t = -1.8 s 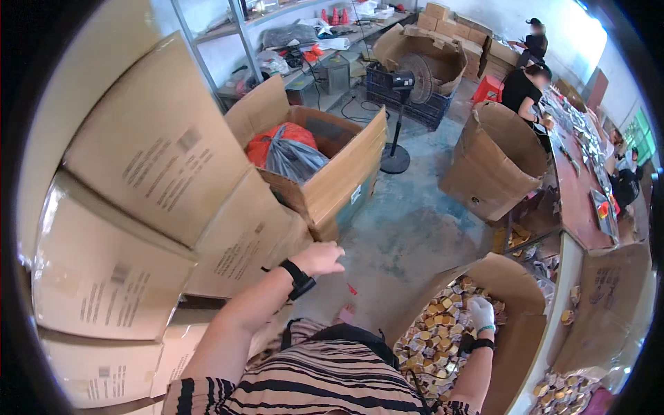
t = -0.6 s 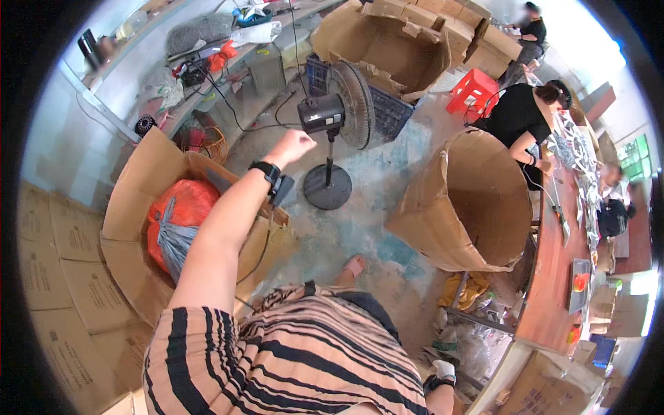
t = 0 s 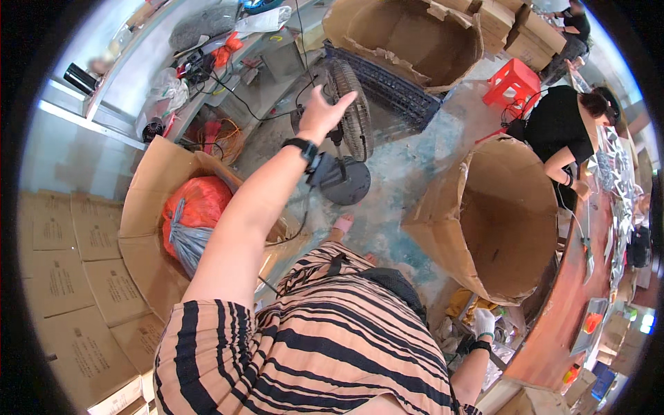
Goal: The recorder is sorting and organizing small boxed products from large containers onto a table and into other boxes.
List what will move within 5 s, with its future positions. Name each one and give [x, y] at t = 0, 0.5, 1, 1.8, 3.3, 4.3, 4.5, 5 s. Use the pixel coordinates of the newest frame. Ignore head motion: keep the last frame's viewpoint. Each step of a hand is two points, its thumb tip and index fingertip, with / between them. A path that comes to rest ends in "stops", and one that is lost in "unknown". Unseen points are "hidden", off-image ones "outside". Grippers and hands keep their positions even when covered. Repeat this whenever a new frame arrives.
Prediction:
left hand: [353, 98]/[316, 88] [357, 90]/[324, 78] [323, 90]/[313, 90] [313, 120]/[307, 118] [311, 117]/[298, 118] [282, 132]/[272, 144] [286, 140]/[277, 150] [297, 128]/[289, 124]
right hand: [477, 310]/[474, 313] [464, 328]/[462, 330] [477, 328]/[475, 329] [473, 322]/[471, 320] [457, 330]/[454, 334] [432, 344]/[431, 345] [432, 349]/[433, 348] [434, 351]/[436, 353]

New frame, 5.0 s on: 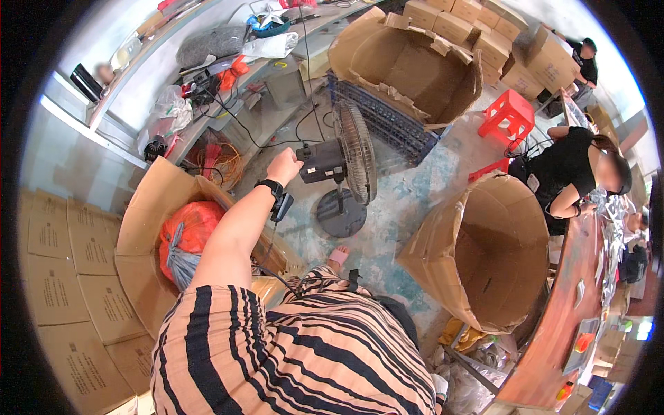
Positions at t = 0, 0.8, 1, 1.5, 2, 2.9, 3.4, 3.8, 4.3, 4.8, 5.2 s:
left hand: [301, 164]/[293, 160] [313, 154]/[302, 152] [313, 151]/[303, 154] [316, 147]/[302, 157] [317, 149]/[303, 156] [318, 152]/[301, 158] [315, 152]/[304, 157] [318, 152]/[303, 149] [316, 152]/[301, 158] [317, 152]/[303, 153] [318, 153]/[299, 159]

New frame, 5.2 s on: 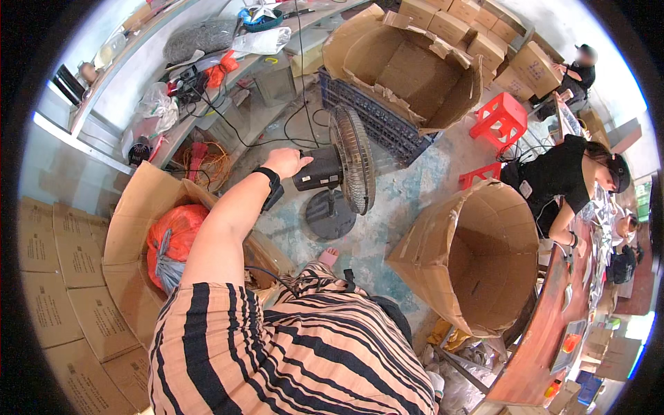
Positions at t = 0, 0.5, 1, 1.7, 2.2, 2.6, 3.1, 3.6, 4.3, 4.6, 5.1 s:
left hand: [311, 160]/[291, 165] [308, 151]/[293, 154] [377, 177]/[369, 178] [356, 255]/[354, 245] [391, 313]/[390, 307] outside outside outside outside outside outside
right hand: [425, 377]/[425, 380] [423, 375]/[422, 379] [409, 387]/[407, 389] outside/[304, 414] [232, 397]/[233, 394] [205, 380]/[207, 380] [193, 400]/[194, 400] [188, 408]/[187, 406] outside outside outside

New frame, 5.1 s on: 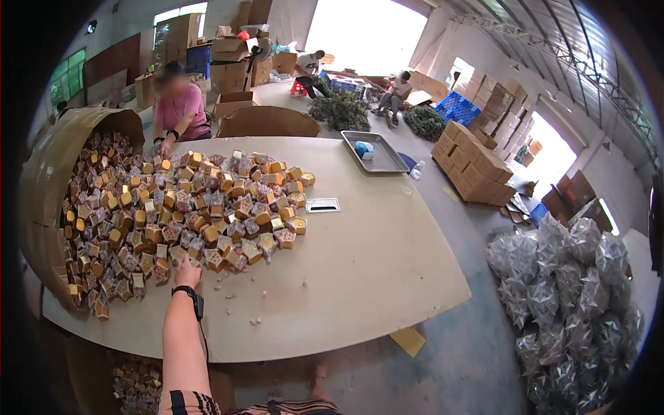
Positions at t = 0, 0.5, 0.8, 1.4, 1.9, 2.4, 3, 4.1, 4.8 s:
gold house-shaped ornament: [178, 254] [201, 272] [259, 278] [250, 274] [226, 247] [224, 278] [224, 278] [133, 368] hidden
gold house-shaped ornament: [234, 259] [234, 259] [234, 259] [234, 259] [234, 259] [232, 259] [243, 282] [124, 376] hidden
gold house-shaped ornament: [251, 251] [251, 251] [251, 251] [251, 251] [251, 251] [251, 251] [251, 251] [247, 251] [240, 281]
left hand: [197, 269]/[186, 254] [194, 283]/[180, 277] [246, 287]/[242, 286] [243, 278]/[250, 290] [237, 259]/[232, 270] [223, 289]/[216, 283] [241, 282]/[235, 281] [127, 373]/[123, 383] [240, 293]/[238, 275]
right hand: outside [403, 303]/[404, 304] [291, 284]/[293, 286] [260, 279]/[262, 287] [258, 269]/[265, 267] [234, 265]/[235, 250] [253, 271]/[258, 287] [254, 260]/[253, 240] [252, 261]/[253, 272]

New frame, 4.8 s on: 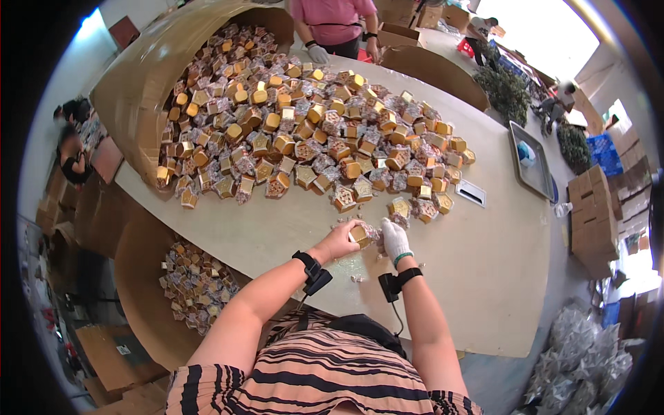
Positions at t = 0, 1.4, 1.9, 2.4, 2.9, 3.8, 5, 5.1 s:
gold house-shaped ornament: [363, 234] [351, 232] [367, 222] [360, 243] [357, 246] [339, 258] hidden hidden
gold house-shaped ornament: [399, 210] [386, 200] [385, 199] [378, 218] [375, 218] [361, 231] hidden hidden
gold house-shaped ornament: [425, 211] [425, 211] [425, 211] [425, 211] [425, 211] [425, 211] [346, 224] [346, 236]
left hand: [357, 245]/[363, 226] [353, 209]/[351, 212] [368, 190]/[373, 203] [375, 226]/[372, 210] [376, 232]/[364, 214] [359, 243]/[350, 227] [351, 228]/[341, 214] [349, 229]/[344, 225]
right hand: [385, 219]/[380, 229] [398, 215]/[399, 216] [403, 216]/[403, 216] [395, 209]/[389, 226] [392, 213]/[390, 216] [378, 219]/[375, 228] [351, 237]/[355, 233] [365, 234]/[363, 235]

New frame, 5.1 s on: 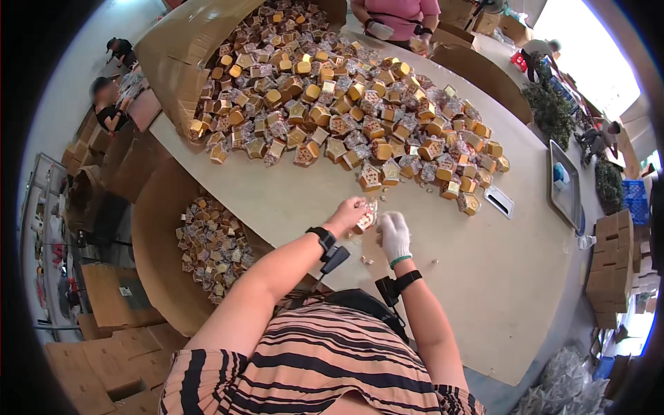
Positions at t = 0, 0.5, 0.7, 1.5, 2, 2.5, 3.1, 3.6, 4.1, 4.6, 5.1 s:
gold house-shaped ornament: [365, 216] [374, 237] [373, 237] [344, 217] [341, 222] [348, 230] [362, 234] [203, 224] hidden hidden hidden
gold house-shaped ornament: [369, 177] [369, 177] [369, 177] [365, 173] [365, 204] [374, 219] [368, 208] [188, 216] hidden hidden hidden
gold house-shaped ornament: [390, 172] [390, 172] [390, 172] [390, 172] [390, 172] [390, 172] [390, 172] [390, 172] [377, 178] [350, 204] [347, 199]
left hand: [369, 208]/[366, 204] [383, 224]/[380, 233] [388, 224]/[377, 236] [343, 196]/[342, 194] [357, 208]/[362, 219] [370, 209]/[374, 220] [364, 203]/[358, 219] [192, 211]/[199, 217] [297, 199]/[298, 198] [351, 216]/[353, 202] [349, 210]/[349, 195]
right hand: [384, 217]/[382, 218] [392, 217]/[389, 229] [388, 218]/[391, 229] [365, 183]/[382, 177] [387, 195]/[389, 194] [395, 196]/[392, 206] [390, 205]/[398, 204] [373, 229]/[374, 219] [377, 186]/[394, 178] [368, 194]/[368, 200] [356, 196]/[360, 203]

